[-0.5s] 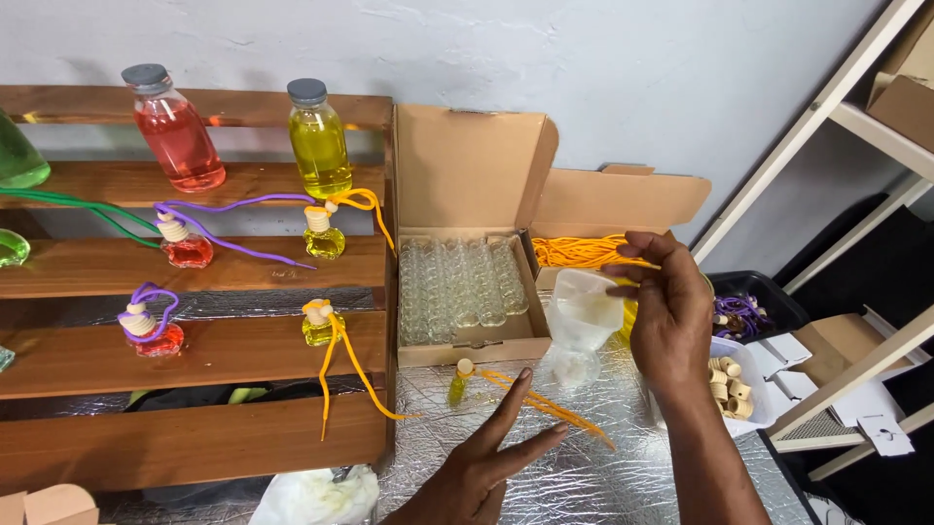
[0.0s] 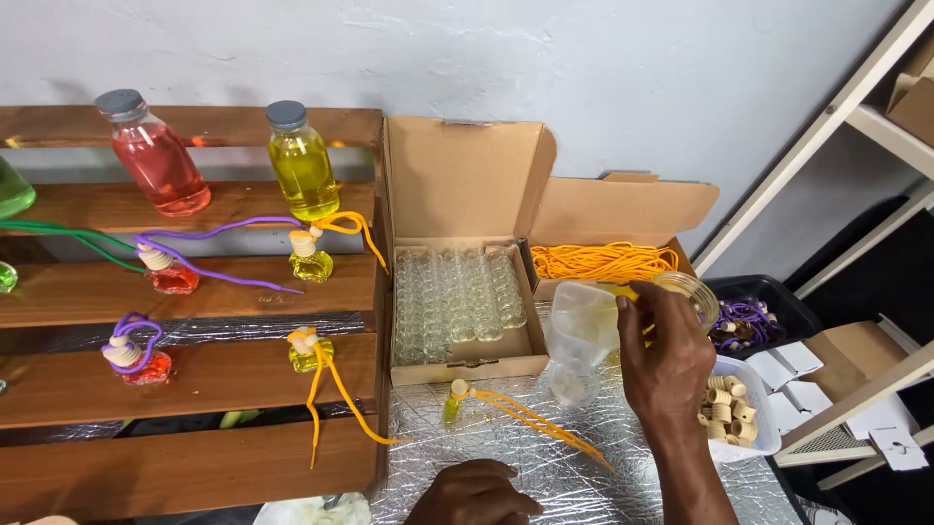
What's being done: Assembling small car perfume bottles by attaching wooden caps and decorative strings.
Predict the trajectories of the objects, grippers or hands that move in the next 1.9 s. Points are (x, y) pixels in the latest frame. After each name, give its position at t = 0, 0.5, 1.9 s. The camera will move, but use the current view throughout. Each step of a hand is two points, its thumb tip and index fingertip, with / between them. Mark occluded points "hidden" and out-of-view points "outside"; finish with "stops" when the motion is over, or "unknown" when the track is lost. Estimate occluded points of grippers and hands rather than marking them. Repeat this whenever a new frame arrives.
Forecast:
small plastic dropper with yellow liquid: (623, 292) hidden (695, 309)
left hand: (533, 513)/(530, 513) (535, 511)/(542, 497) (521, 499)/(525, 461)
right hand: (625, 301)/(633, 287) (665, 316)/(659, 272) (626, 307)/(625, 280)

